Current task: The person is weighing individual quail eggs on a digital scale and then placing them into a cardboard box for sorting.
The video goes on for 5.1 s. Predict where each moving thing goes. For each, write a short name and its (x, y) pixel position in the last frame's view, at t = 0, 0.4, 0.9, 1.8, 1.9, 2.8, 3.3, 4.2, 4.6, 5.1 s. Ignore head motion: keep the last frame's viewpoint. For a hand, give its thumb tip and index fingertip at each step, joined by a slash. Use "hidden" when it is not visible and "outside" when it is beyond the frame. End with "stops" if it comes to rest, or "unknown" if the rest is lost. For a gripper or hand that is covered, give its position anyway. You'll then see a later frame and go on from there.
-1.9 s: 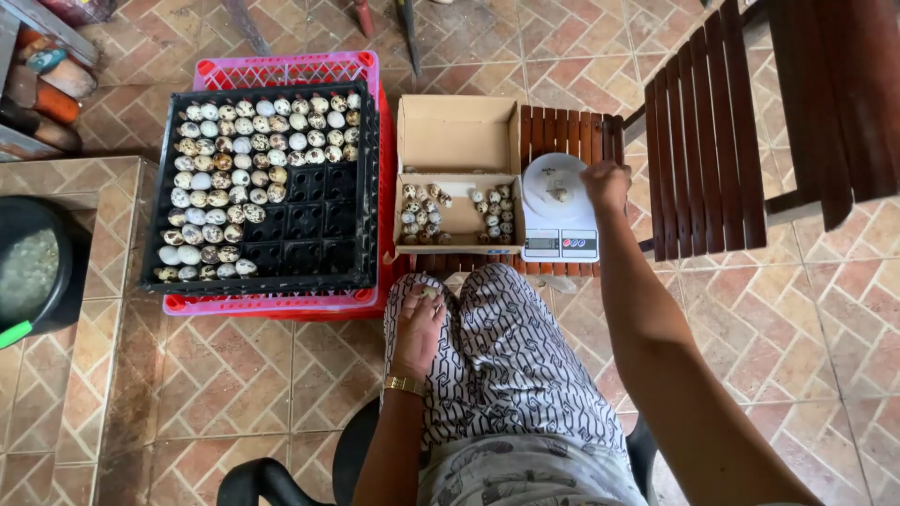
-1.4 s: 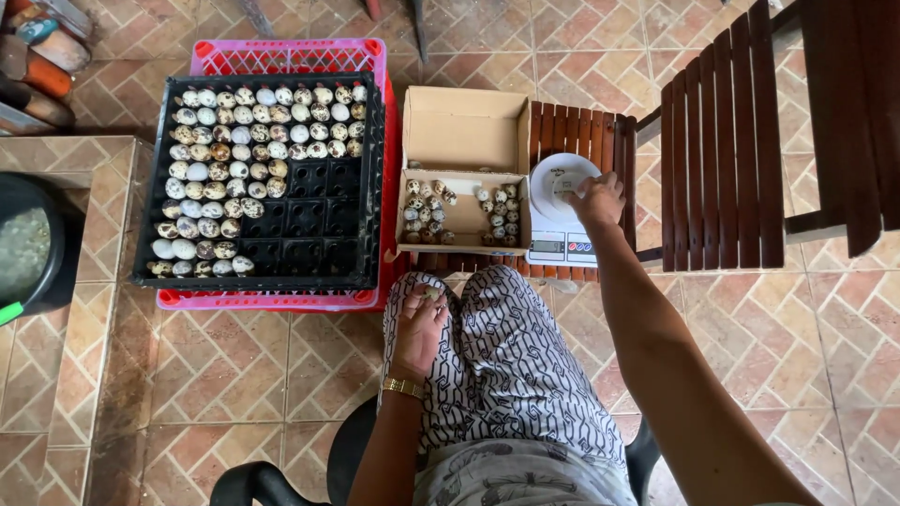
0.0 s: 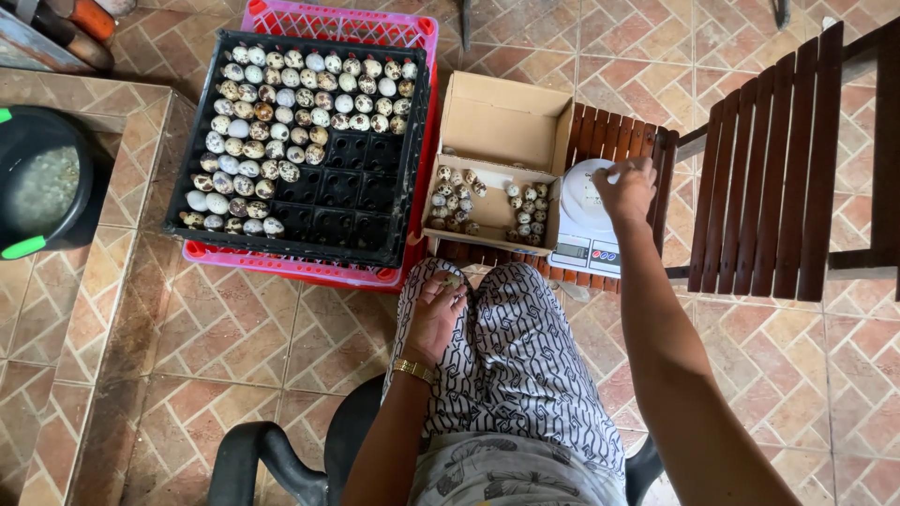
speckled quail egg: (612, 177) (525, 204) (514, 212) (526, 220) (510, 225) stops
cream speckled quail egg: (453, 281) (453, 282) (455, 283) (477, 298) (481, 304) (519, 293) (539, 288) (612, 194) (607, 197) (599, 198)
left hand: (453, 285)/(450, 275) (453, 286)/(450, 276) (455, 286)/(451, 278) (483, 303)/(474, 290) (488, 306)/(480, 294) (487, 325)/(491, 309) (486, 317)/(492, 312) (457, 310)/(454, 310) (458, 311)/(456, 302) (470, 326)/(464, 314)
right hand: (601, 175)/(606, 179) (515, 210)/(523, 206) (504, 230)/(515, 213) (504, 226)/(509, 216) (504, 243)/(508, 233) (489, 341)/(487, 325) (526, 298)/(537, 289) (605, 195)/(615, 194) (599, 198)/(613, 197) (593, 203)/(608, 200)

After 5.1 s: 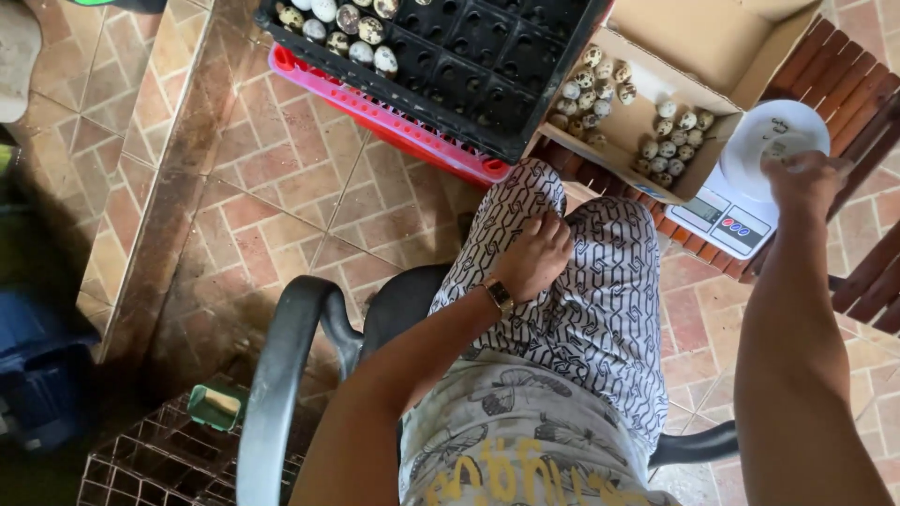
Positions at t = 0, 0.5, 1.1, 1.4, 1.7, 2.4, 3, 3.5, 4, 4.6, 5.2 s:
left hand: (565, 254)/(564, 239) (558, 256)/(569, 237) (565, 246)/(559, 247) (563, 244)/(554, 252) (562, 245)/(554, 254) (560, 246)/(555, 252) (561, 247)/(556, 251) (568, 236)/(560, 241) (579, 231)/(572, 240) (571, 224)/(564, 227) (571, 222)/(565, 227)
right hand: (765, 159)/(785, 162) (763, 160)/(789, 161) (680, 228)/(694, 216) (567, 233)/(574, 219) (566, 239)/(565, 226) (556, 240)/(555, 223) (561, 242)/(559, 222) (670, 197)/(681, 183) (815, 173)/(822, 190) (792, 157)/(820, 167) (774, 154)/(818, 167)

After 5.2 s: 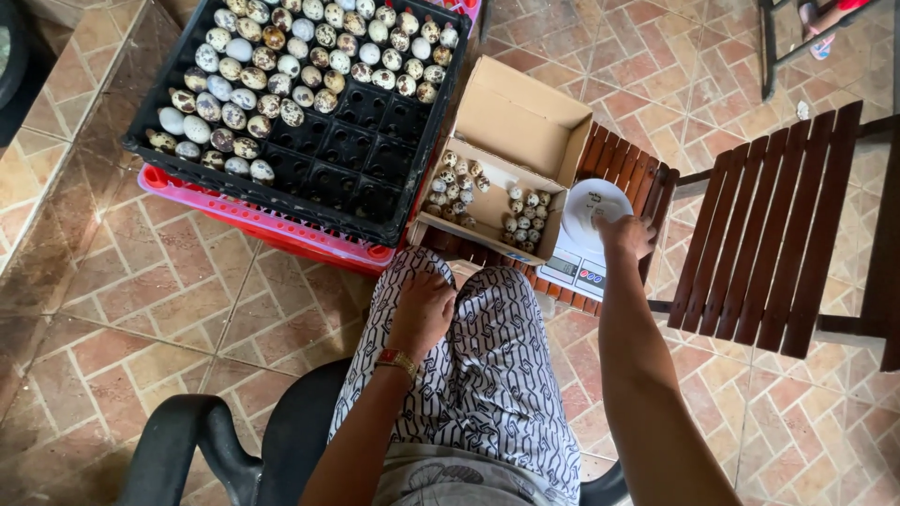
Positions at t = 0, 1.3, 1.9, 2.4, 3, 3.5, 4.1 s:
cream speckled quail egg: (599, 219) (479, 211) (475, 212) (475, 214) (481, 226) stops
left hand: (453, 296)/(449, 302) (455, 296)/(450, 303) (455, 298)/(450, 305) (456, 298)/(451, 306) (460, 307)/(451, 312) (420, 262)/(426, 262) (249, 176)/(248, 172)
right hand: (596, 220)/(628, 226) (469, 215)/(484, 214) (466, 216)/(480, 216) (466, 214)/(480, 207) (494, 231)/(501, 225) (488, 281)/(496, 275) (311, 218)/(304, 201)

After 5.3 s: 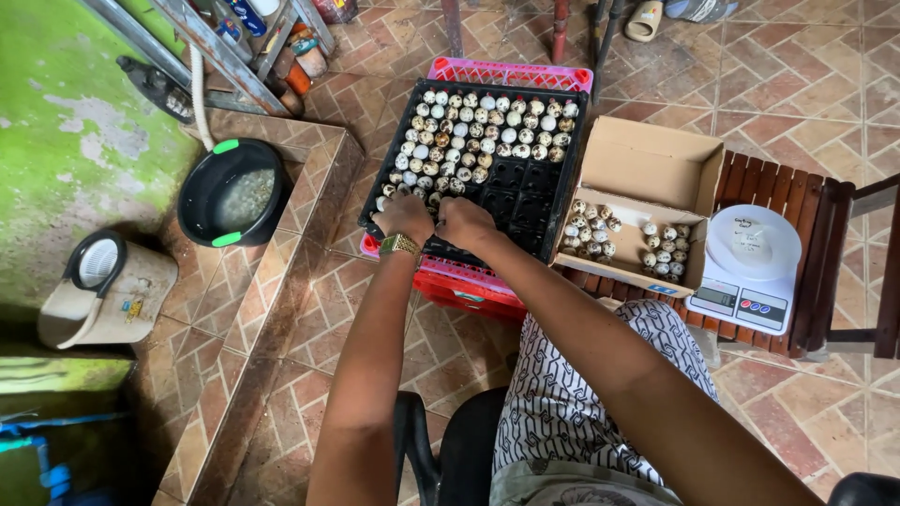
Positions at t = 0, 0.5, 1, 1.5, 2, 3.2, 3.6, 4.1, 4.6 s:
white dark-spotted quail egg: (439, 225) (449, 217) (504, 205) (784, 238) (771, 247) (744, 241) stops
pale speckled quail egg: hidden hidden (446, 200) (620, 242) (625, 336) (622, 323) (605, 321) stops
left hand: (421, 221)/(412, 213) (419, 211)/(415, 209) (445, 196)/(444, 186) (631, 252)/(634, 225) (633, 341)/(635, 327) (622, 320)/(632, 312) (604, 319)/(615, 310) stops
right hand: (436, 225)/(443, 217) (447, 217)/(449, 211) (500, 213)/(506, 195) (780, 232)/(794, 232) (760, 254)/(767, 249) (688, 310)/(687, 313) (641, 322)/(651, 321) (643, 325)/(653, 306) (644, 323)/(654, 305)

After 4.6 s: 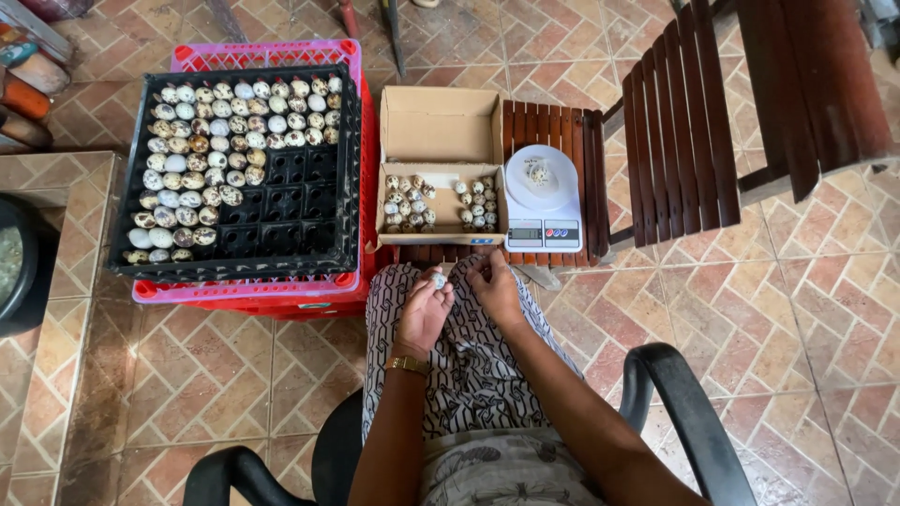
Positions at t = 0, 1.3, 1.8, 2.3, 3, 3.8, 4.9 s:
white dark-spotted quail egg: (536, 173) (544, 169) (544, 170) (541, 168) (544, 137) (398, 147) (402, 150)
pale speckled quail egg: (437, 281) (439, 247) (439, 247) (439, 249) (433, 245) (428, 237) (430, 234)
left hand: (434, 280)/(440, 268) (443, 257)/(444, 246) (443, 258)/(444, 247) (442, 258)/(443, 248) (443, 262)/(443, 247) (439, 253)/(441, 244) (441, 251)/(443, 243)
right hand: (472, 269)/(476, 250) (542, 169)/(556, 171) (543, 171)/(559, 173) (538, 166)/(556, 169) (534, 129)/(541, 136) (404, 150)/(404, 150) (400, 146)/(402, 149)

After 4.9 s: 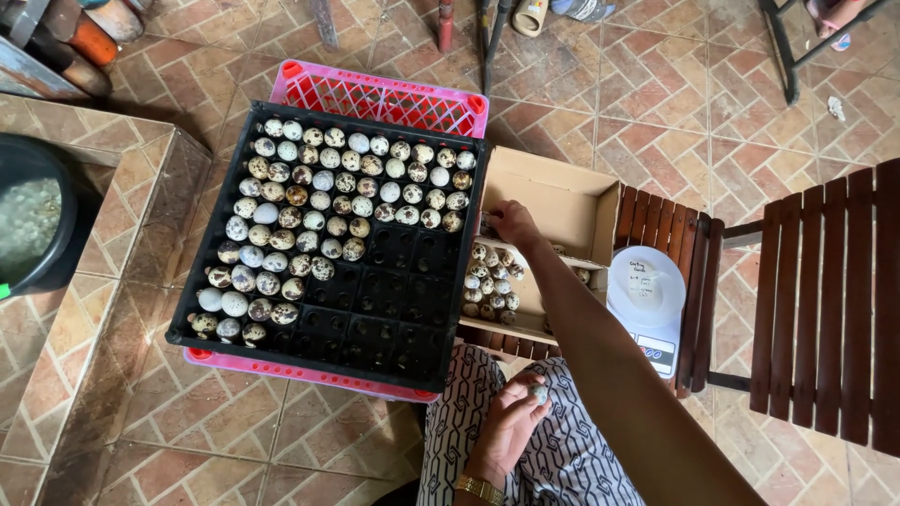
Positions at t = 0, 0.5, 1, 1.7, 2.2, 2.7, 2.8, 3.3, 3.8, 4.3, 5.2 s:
pale speckled quail egg: (539, 392) (540, 397) (554, 402) (557, 423) (557, 425) (661, 295) (651, 288) (649, 285) (671, 314) stops
left hand: (538, 398)/(539, 384) (539, 405)/(543, 389) (554, 403)/(555, 387) (564, 433)/(565, 405) (561, 431)/(564, 403) (555, 428)/(563, 398) (555, 426)/(562, 396) (556, 419)/(563, 391) (557, 424)/(562, 400) (552, 441)/(559, 416) (545, 438)/(552, 412)
right hand: (487, 217)/(487, 219) (514, 225)/(515, 217) (561, 411)/(569, 398) (554, 445)/(562, 415) (552, 446)/(565, 422) (657, 293)/(676, 293) (649, 292)/(662, 291) (644, 291)/(662, 288) (562, 444)/(571, 428) (524, 451)/(533, 428) (526, 450)/(529, 428)

